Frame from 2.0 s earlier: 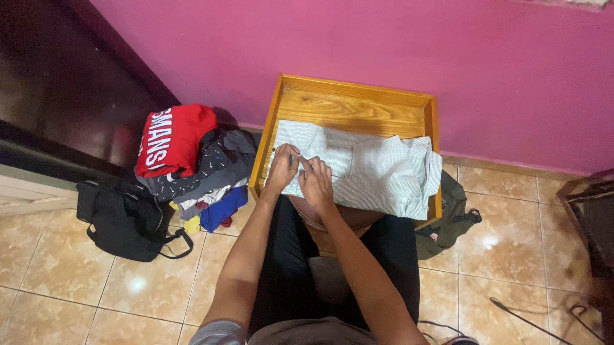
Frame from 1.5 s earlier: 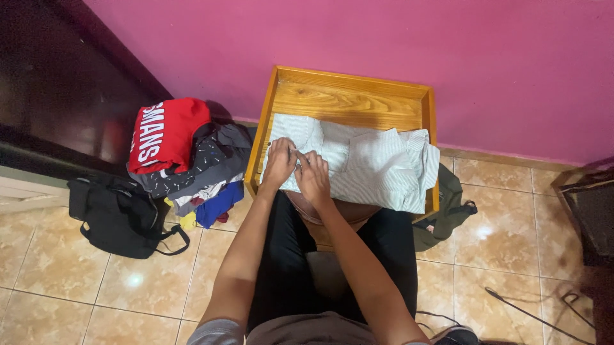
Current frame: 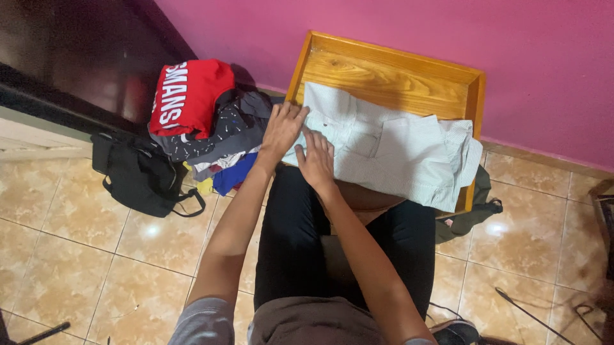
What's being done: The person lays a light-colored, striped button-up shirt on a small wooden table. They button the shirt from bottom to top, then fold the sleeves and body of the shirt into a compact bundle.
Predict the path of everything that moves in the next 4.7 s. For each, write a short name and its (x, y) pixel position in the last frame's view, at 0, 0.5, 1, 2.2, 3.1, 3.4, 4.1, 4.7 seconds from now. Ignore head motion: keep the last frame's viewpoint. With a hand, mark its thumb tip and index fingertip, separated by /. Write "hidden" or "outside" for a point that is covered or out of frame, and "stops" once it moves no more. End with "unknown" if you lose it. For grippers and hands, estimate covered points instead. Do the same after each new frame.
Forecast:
light striped button-up shirt: (384, 149) (382, 145) (383, 146) (383, 145) (382, 145) (382, 145) (384, 150) (404, 154)
left hand: (300, 119)/(307, 112) (300, 117)/(299, 117) (302, 127)/(300, 123) (302, 122)/(300, 121) (302, 121)/(303, 122) (301, 119)/(302, 119) (309, 118)/(306, 110) (350, 94)/(350, 95)
right hand: (297, 145)/(301, 130) (300, 148)/(300, 128) (301, 148)/(300, 136) (301, 148)/(300, 131) (301, 148)/(302, 129) (303, 147)/(303, 124) (290, 164)/(300, 144) (355, 157)/(362, 158)

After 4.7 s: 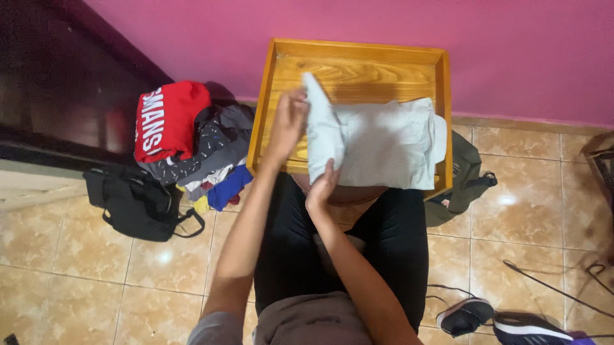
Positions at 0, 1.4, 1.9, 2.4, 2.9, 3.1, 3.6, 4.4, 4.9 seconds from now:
light striped button-up shirt: (372, 142) (377, 146) (377, 144) (377, 145) (357, 138) (362, 143) stops
left hand: (305, 93)/(308, 95) (338, 146)/(338, 145) (340, 142)/(337, 139) (317, 152)/(316, 142) (349, 143)/(351, 123) (365, 149)/(364, 132) (373, 143)/(379, 129) (378, 142)/(379, 139) (380, 141)/(386, 131)
right hand: (328, 153)/(338, 152) (345, 161)/(343, 151) (344, 162)/(342, 152) (317, 176)/(326, 155) (363, 159)/(376, 139) (376, 158)/(391, 140) (378, 159)/(378, 149) (372, 164)/(376, 144) (366, 166)/(373, 150)

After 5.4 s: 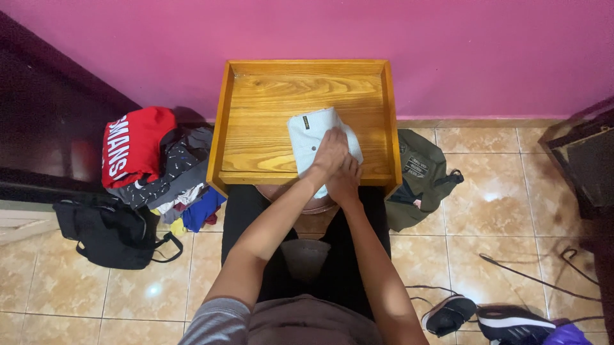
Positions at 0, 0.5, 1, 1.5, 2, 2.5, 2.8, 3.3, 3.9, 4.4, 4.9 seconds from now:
light striped button-up shirt: (323, 149) (326, 148) (326, 149) (327, 151) (327, 151) (326, 150) (325, 149) (325, 149) (323, 150) (294, 142) (286, 167)
left hand: (341, 150)/(342, 134) (338, 147)/(343, 138) (318, 152)/(321, 142) (315, 153)/(314, 154) (316, 154)/(315, 153) (316, 153)/(315, 154) (315, 155)/(315, 156) (315, 152)/(313, 155) (303, 160)/(293, 154) (301, 146)/(298, 131) (298, 169)/(298, 157)
right hand: (327, 172)/(330, 155) (330, 169)/(331, 154) (333, 167)/(336, 150) (320, 167)/(316, 156) (319, 168)/(315, 156) (319, 166)/(315, 155) (318, 167)/(316, 157) (318, 166)/(315, 155) (299, 183)/(311, 147) (311, 154)/(322, 128) (313, 174)/(313, 162)

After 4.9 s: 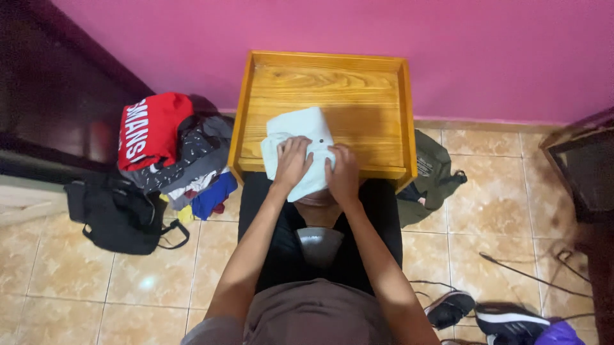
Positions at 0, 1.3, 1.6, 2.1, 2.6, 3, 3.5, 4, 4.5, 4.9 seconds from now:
left hand: (312, 154)/(311, 143) (321, 145)/(319, 143) (321, 143)/(319, 142) (323, 137)/(319, 141) (325, 144)/(321, 141) (320, 146)/(322, 139) (320, 145)/(322, 139) (302, 152)/(303, 145) (296, 144)/(299, 144) (301, 145)/(304, 145)
right hand: (326, 159)/(327, 147) (323, 160)/(320, 146) (323, 158)/(321, 149) (322, 158)/(322, 150) (323, 159)/(324, 161) (324, 158)/(323, 156) (323, 157)/(323, 151) (322, 160)/(316, 152) (308, 158)/(304, 150) (309, 159)/(304, 156)

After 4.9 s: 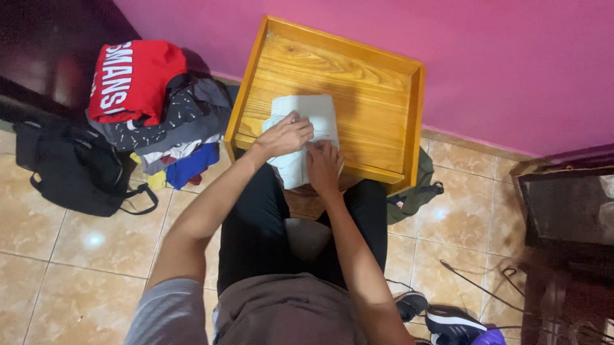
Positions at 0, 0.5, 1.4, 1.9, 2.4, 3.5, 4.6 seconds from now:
left hand: (305, 136)/(307, 137) (311, 137)/(310, 136) (298, 142)/(303, 134) (311, 143)/(308, 132) (306, 142)/(309, 131) (302, 137)/(305, 127) (298, 130)/(298, 125)

